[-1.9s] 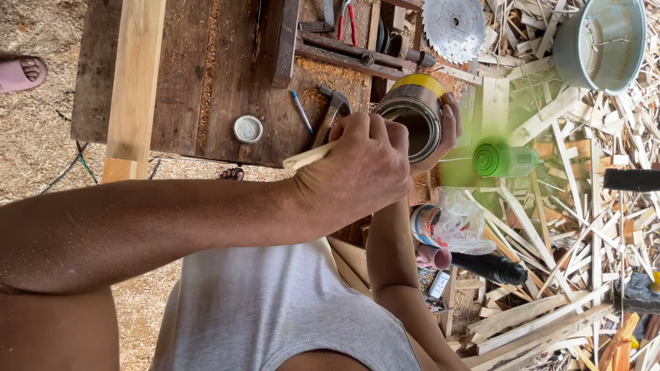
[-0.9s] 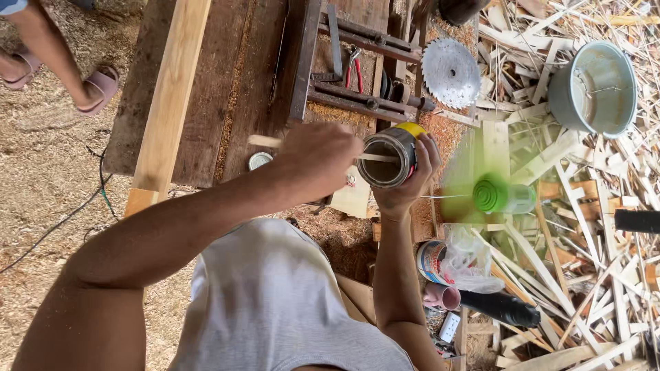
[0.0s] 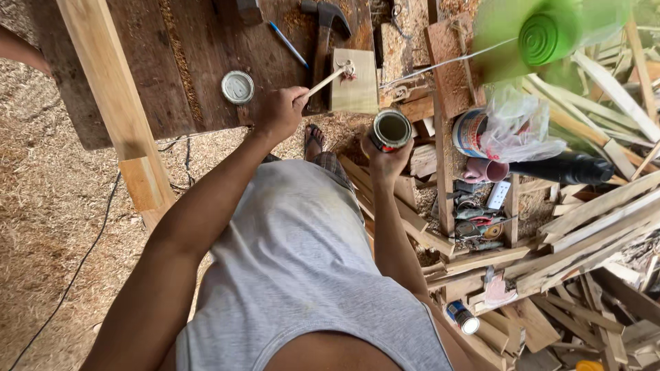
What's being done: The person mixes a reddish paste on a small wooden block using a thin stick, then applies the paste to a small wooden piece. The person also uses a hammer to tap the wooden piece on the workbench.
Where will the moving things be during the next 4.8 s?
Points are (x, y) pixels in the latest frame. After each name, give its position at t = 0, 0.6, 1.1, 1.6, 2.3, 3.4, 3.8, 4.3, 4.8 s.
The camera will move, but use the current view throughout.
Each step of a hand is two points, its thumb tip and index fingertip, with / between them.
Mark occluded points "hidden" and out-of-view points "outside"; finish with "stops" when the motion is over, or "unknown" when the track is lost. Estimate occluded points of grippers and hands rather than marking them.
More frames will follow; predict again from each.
tin can with yellow label: (391, 131) (383, 155) (336, 148) (315, 124) (398, 178) (525, 261) (523, 284) (493, 288) (493, 288)
round metal can lid: (237, 87) (237, 87) (258, 95) (319, 119) (395, 176) (532, 267) (529, 290) (501, 298) (501, 298)
thin wooden stick: (312, 90) (338, 84) (338, 84) (338, 84) (338, 84) (338, 84) (338, 84) (338, 84) (313, 94)
left hand: (309, 94)/(309, 90) (259, 97)/(230, 64) (264, 106)/(250, 71) (320, 144)/(310, 107) (396, 207)/(411, 150) (372, 149)/(374, 143) (356, 135)/(356, 128) (297, 111)/(292, 106) (319, 98)/(325, 87)
right hand: (365, 135)/(397, 122) (362, 164)/(391, 145) (320, 161)/(343, 135) (299, 140)/(321, 108) (363, 174)/(393, 148) (515, 251)/(525, 270) (516, 268)/(512, 281) (404, 229)/(407, 218) (339, 120)/(387, 102)

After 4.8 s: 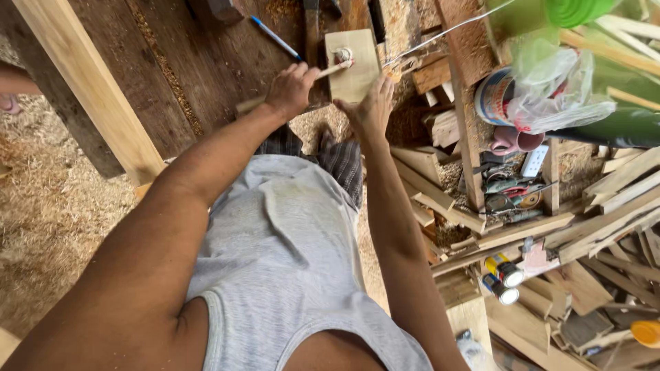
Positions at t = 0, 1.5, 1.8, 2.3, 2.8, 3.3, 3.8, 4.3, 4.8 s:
thin wooden stick: (295, 83) (309, 73) (312, 77) (313, 89) (303, 81) (308, 75) (314, 62) (307, 68) (311, 78)
small wooden block: (352, 64) (358, 70) (362, 71) (356, 80) (354, 75) (364, 70) (363, 62) (359, 75) (363, 78)
left hand: (310, 83)/(315, 70) (328, 81)/(336, 74) (326, 86)/(333, 77) (329, 79)/(337, 77) (328, 71)/(335, 65) (323, 83)/(329, 82) (329, 74)/(336, 70) (326, 76)/(331, 77) (329, 72)/(335, 79)
right hand: (336, 103)/(387, 73) (340, 110)/(392, 77) (342, 109)/(393, 76) (343, 110)/(389, 76) (347, 104)/(392, 66) (345, 111)/(382, 91) (347, 110)/(391, 79) (346, 115)/(393, 80) (349, 116)/(397, 81)

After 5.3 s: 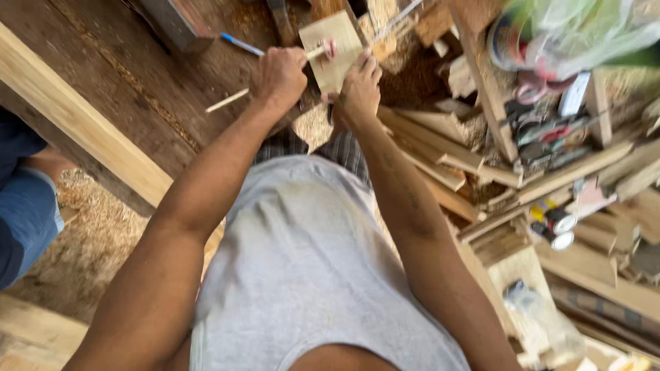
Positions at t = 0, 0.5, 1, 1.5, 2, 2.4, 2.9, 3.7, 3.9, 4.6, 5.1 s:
thin wooden stick: (269, 78) (268, 83) (273, 82) (278, 64) (263, 64) (275, 60) (270, 62) (275, 59) (275, 64) (290, 76) (272, 89)
small wooden block: (332, 52) (328, 49) (333, 54) (339, 39) (334, 49) (338, 39) (338, 46) (343, 24) (338, 26) (330, 49) (336, 50)
right hand: (327, 90)/(375, 42) (328, 88)/(374, 36) (327, 91)/(374, 42) (332, 82)/(380, 31) (332, 86)/(378, 33) (332, 88)/(379, 40) (330, 91)/(378, 42) (333, 87)/(378, 37) (334, 89)/(372, 48) (337, 79)/(378, 30) (332, 84)/(380, 32)

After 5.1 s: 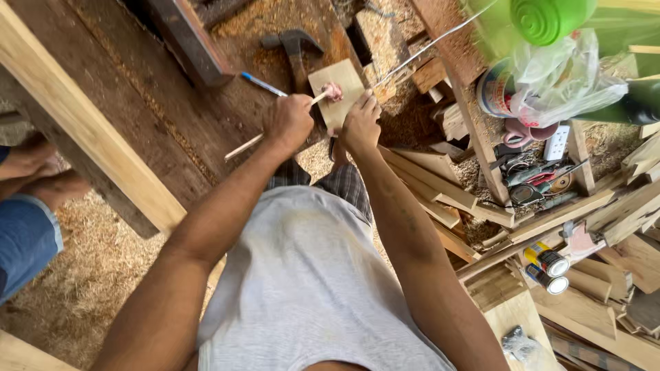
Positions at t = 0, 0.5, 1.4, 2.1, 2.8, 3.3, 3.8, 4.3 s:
thin wooden stick: (279, 125) (277, 124) (277, 116) (282, 125) (280, 125) (269, 116) (274, 118) (264, 117)
left hand: (310, 94)/(315, 95) (303, 93)/(314, 88) (309, 94)/(314, 89) (300, 109)/(309, 95) (309, 115)/(311, 116) (295, 95)/(299, 92) (290, 100)/(298, 88) (288, 100)/(292, 94)
right hand: (334, 122)/(376, 79) (334, 124)/(376, 80) (331, 121)/(374, 77) (327, 121)/(375, 77) (326, 128)/(367, 89) (326, 126)/(369, 83) (326, 124)/(371, 80) (314, 131)/(370, 86)

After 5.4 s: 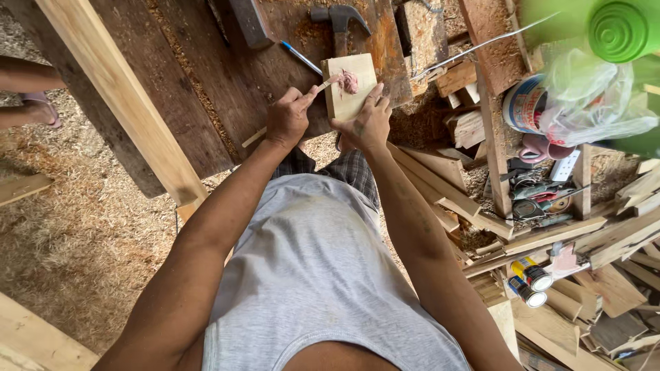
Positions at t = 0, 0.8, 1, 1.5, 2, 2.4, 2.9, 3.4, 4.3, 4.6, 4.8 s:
thin wooden stick: (291, 110) (290, 121) (295, 106) (295, 116) (299, 107) (277, 96) (280, 107) (291, 110) (290, 92) (291, 84) (287, 106)
small wooden block: (351, 87) (351, 83) (351, 83) (351, 89) (352, 79) (352, 88) (352, 78) (352, 78) (355, 71) (352, 70) (352, 78)
left hand: (308, 99)/(319, 88) (309, 110)/(315, 99) (312, 100)/(317, 88) (309, 103)/(319, 89) (308, 101)/(314, 89) (308, 79)/(313, 66) (313, 97)/(321, 91) (314, 97)/(320, 82) (321, 86)/(324, 84) (322, 81)/(336, 72) (319, 82)/(332, 70)
right hand: (334, 124)/(387, 87) (333, 122)/(387, 83) (329, 126)/(386, 84) (331, 126)/(387, 85) (330, 126)/(384, 82) (331, 125)/(388, 83) (331, 121)/(387, 80) (330, 119)/(388, 78) (333, 118)/(390, 77) (335, 116)/(390, 75) (336, 112)/(392, 71)

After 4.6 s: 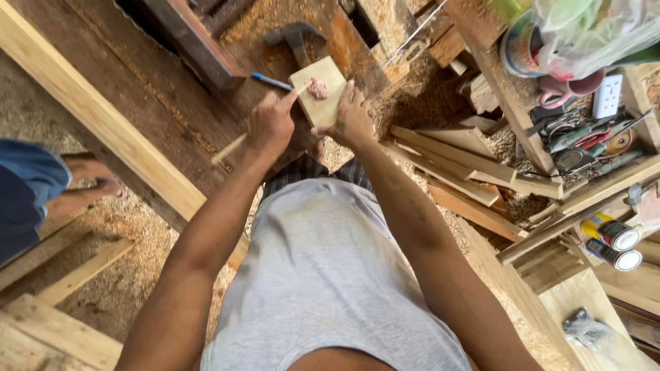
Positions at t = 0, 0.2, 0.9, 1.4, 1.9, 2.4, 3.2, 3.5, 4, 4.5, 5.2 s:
thin wooden stick: (262, 122) (263, 143) (274, 141) (272, 124) (269, 126) (256, 116) (263, 125) (260, 122) (261, 125) (269, 140) (262, 133)
small wooden block: (320, 92) (321, 100) (323, 94) (326, 95) (322, 95) (322, 96) (324, 100) (325, 102) (325, 100) (323, 107) (321, 94)
left hand: (289, 112)/(301, 100) (286, 113)/(296, 99) (298, 122)/(300, 113) (294, 121)/(305, 111) (299, 108)/(305, 107) (288, 105)/(299, 101) (293, 108)/(305, 105) (288, 104)/(302, 99) (287, 110)/(295, 110) (294, 109)/(308, 109) (288, 114)/(294, 110)

